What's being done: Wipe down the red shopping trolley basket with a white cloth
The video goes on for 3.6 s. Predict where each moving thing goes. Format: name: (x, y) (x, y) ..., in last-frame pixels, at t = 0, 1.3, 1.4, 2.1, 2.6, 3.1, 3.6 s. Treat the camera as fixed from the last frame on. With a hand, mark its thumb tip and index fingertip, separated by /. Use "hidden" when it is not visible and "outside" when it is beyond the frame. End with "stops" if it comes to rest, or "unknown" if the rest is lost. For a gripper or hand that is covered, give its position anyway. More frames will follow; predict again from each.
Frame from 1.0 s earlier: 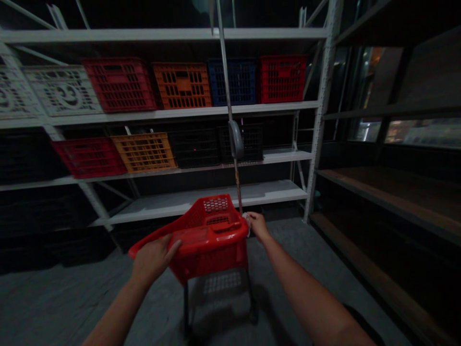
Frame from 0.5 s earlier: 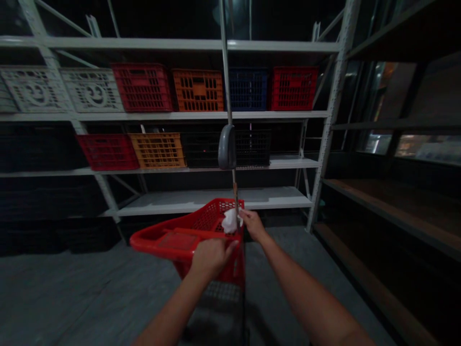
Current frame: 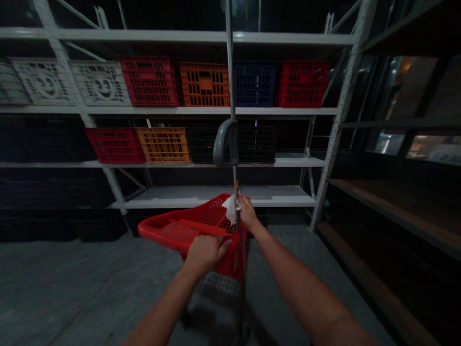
red shopping trolley: (209, 235) (221, 232) (221, 232) (220, 232) (219, 231) (220, 236) (224, 239)
white cloth: (231, 208) (236, 219) (236, 220) (237, 229) (230, 226) (233, 231) (242, 233)
left hand: (231, 240)/(223, 246) (227, 234)/(221, 241) (227, 234)/(221, 241) (213, 234)/(211, 240) (224, 233)/(216, 242) (217, 240)/(208, 249) (210, 244)/(200, 253)
right hand: (239, 195)/(232, 196) (236, 222)/(238, 217) (236, 222)/(237, 218) (240, 245)/(234, 230) (228, 248)/(227, 232) (243, 238)/(235, 228) (247, 240)/(237, 232)

